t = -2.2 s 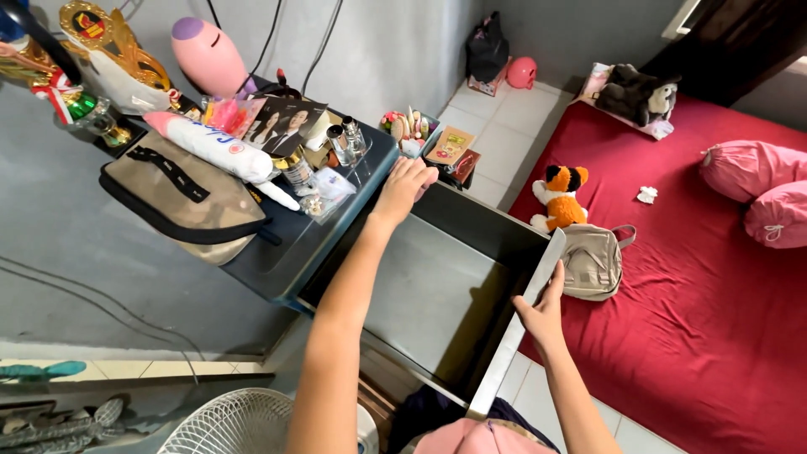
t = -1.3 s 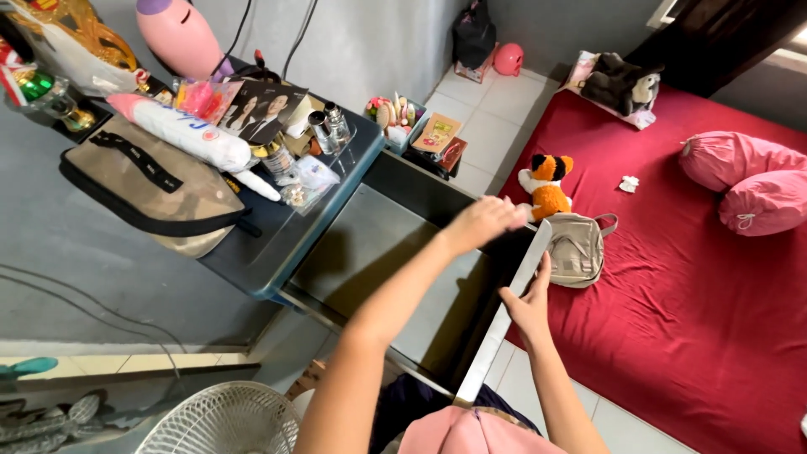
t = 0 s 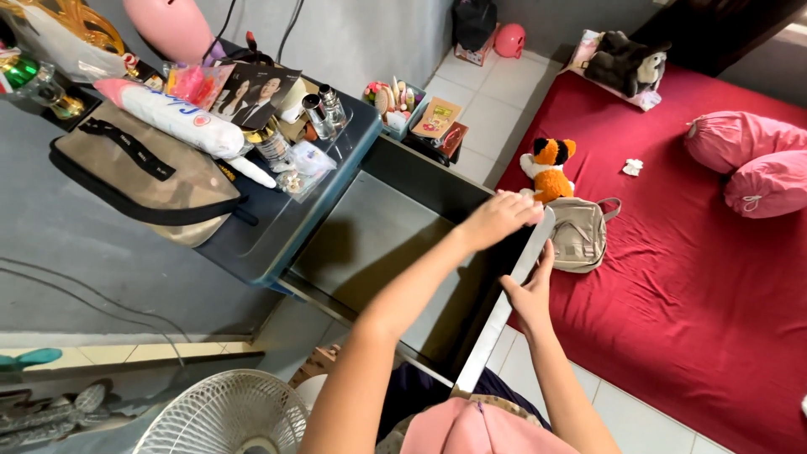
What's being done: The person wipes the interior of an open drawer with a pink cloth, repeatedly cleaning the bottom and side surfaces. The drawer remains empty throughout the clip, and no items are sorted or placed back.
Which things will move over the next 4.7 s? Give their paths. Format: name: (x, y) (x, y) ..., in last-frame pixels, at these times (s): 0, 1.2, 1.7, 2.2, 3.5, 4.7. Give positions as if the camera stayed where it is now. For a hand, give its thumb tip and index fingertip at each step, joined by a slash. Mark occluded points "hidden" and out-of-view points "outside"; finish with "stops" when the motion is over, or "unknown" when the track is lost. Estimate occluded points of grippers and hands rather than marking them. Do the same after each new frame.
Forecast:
pink cloth: (530, 209) (517, 206) (467, 182) (441, 175) (410, 164) (484, 189)
left hand: (533, 213)/(541, 203) (531, 214)/(542, 201) (465, 183)/(486, 173) (455, 174)/(458, 167) (418, 159)/(423, 151) (443, 163)/(462, 155)
right hand: (505, 281)/(551, 241) (506, 279)/(551, 240) (503, 279)/(550, 238) (503, 278)/(549, 237) (504, 276)/(549, 236) (554, 245)/(566, 218)

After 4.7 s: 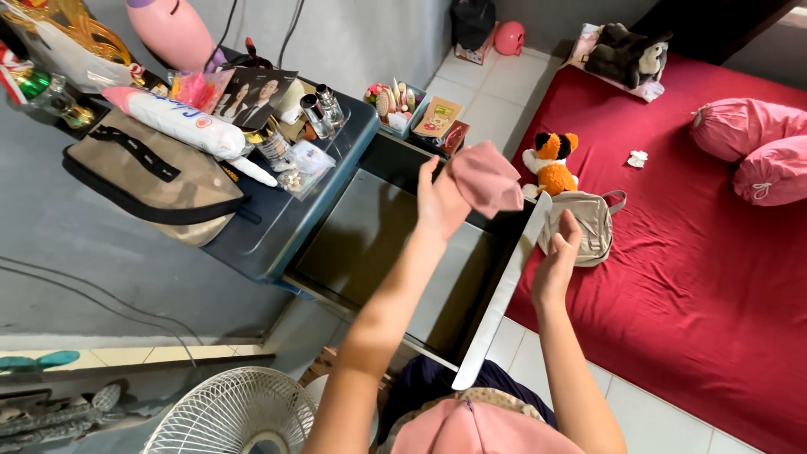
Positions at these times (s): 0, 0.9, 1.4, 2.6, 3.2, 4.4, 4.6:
pink cloth: (484, 179) (464, 241) (485, 233) (477, 259) (496, 242) (526, 241) (542, 235)
left hand: (443, 156)/(462, 147) (453, 219)/(446, 193) (464, 235)/(449, 205) (473, 271)/(475, 261) (454, 250)/(472, 234) (489, 234)/(493, 209) (499, 223)/(514, 186)
right hand: (556, 232)/(567, 206) (480, 242)/(484, 228) (498, 218)/(500, 210) (474, 247)/(475, 198) (517, 249)/(518, 232) (549, 260)/(559, 247) (563, 251)/(575, 248)

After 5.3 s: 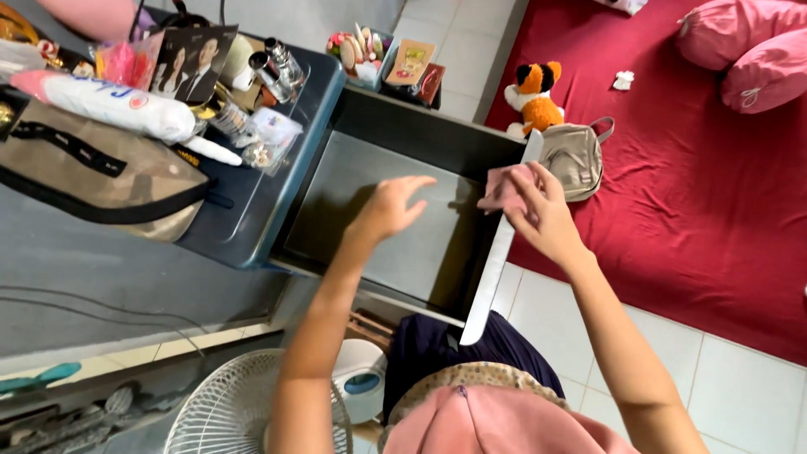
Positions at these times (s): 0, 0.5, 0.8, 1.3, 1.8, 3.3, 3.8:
pink cloth: (507, 189) (508, 184) (504, 171) (425, 172) (377, 137) (364, 196) (380, 186)
left hand: (421, 205)/(433, 181) (312, 160)/(315, 147) (319, 167)/(322, 155) (295, 175)/(297, 165) (332, 164)/(330, 160) (350, 137)/(363, 131) (352, 137)/(363, 132)
right hand: (508, 213)/(510, 174) (502, 203)/(511, 170) (512, 174)/(511, 156) (423, 154)/(423, 169) (376, 155)/(378, 148) (371, 207)/(369, 195) (396, 193)/(397, 192)

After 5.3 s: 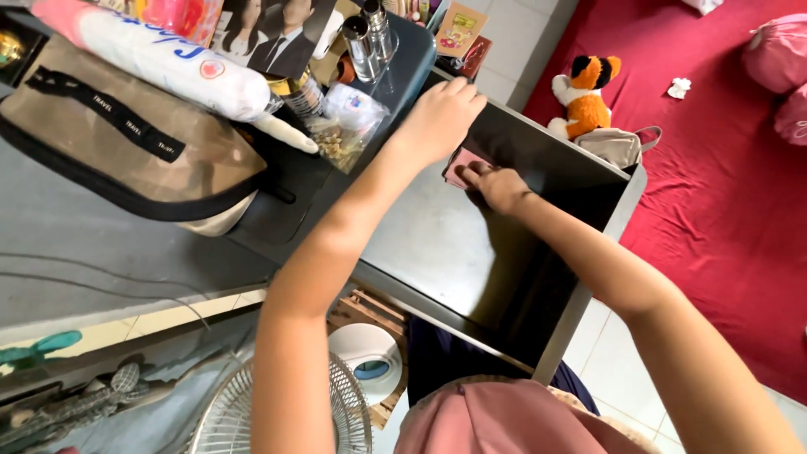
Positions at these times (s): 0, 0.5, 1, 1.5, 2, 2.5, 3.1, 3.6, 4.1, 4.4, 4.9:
pink cloth: (465, 169) (451, 207) (435, 202) (387, 252) (431, 167) hidden hidden hidden (432, 166) (435, 186) (428, 218)
left hand: (462, 115)/(476, 101) (459, 91)/(470, 89) (459, 89)/(465, 93) (465, 92)/(472, 92) (461, 94)/(474, 92) (460, 97)/(472, 97) (460, 95)/(475, 97) (463, 102)/(478, 103) stops
right hand: (470, 188)/(461, 169) (461, 225)/(447, 208) (458, 217)/(431, 208) (408, 261)/(378, 258) (423, 183)/(422, 168) (382, 232)/(381, 226) (403, 231)/(399, 233) (415, 189)/(412, 183) (438, 181)/(435, 158) (436, 208)/(431, 187) (455, 228)/(436, 214)

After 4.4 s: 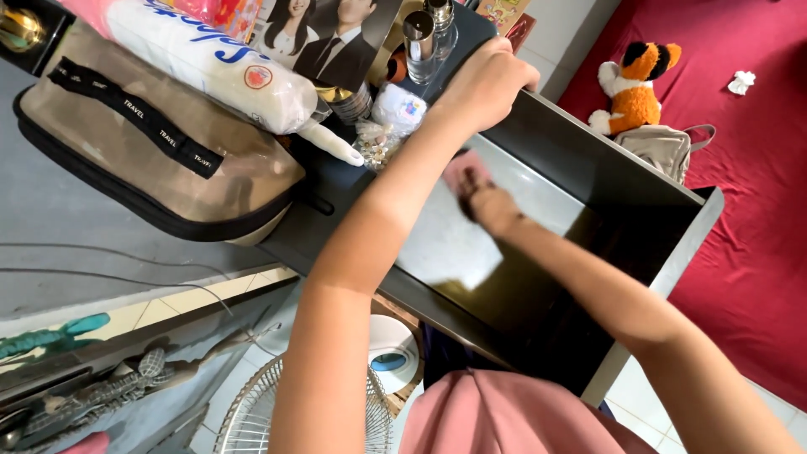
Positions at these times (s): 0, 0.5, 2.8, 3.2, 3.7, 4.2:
pink cloth: (465, 174) (457, 207) (422, 241) (430, 226) (441, 207) (453, 187)
right hand: (465, 197)/(461, 174) (484, 220)/(465, 204) (439, 239)/(418, 233) (426, 231)/(425, 235) (439, 197)/(435, 194) (466, 198)/(457, 183)

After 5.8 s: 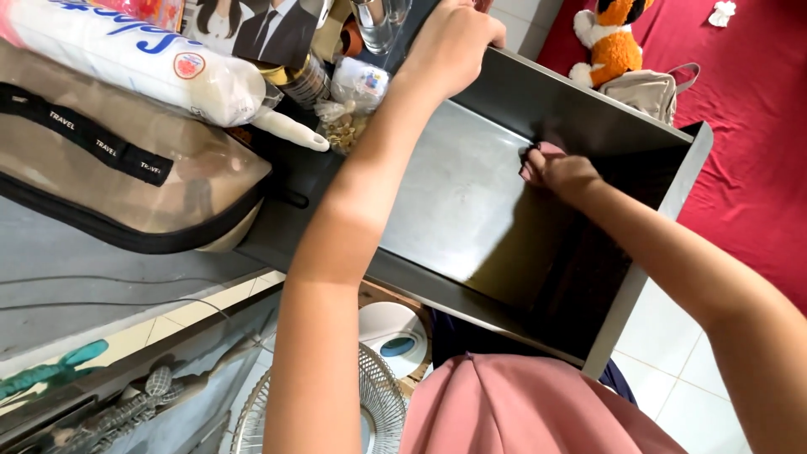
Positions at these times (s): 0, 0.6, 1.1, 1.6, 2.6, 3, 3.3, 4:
pink cloth: (541, 163) (456, 259) (462, 177) (449, 167) hidden hidden hidden (466, 129)
left hand: (481, 42)/(499, 38) (481, 43)/(493, 40) (475, 51)/(499, 45) (482, 53)/(499, 56) stops
right hand: (528, 170)/(542, 154) (451, 259)/(450, 265) (474, 197)/(469, 201) (472, 185)/(454, 168) (415, 188)/(417, 185) (418, 185)/(420, 182) (429, 153)/(431, 149) (472, 153)/(464, 133)

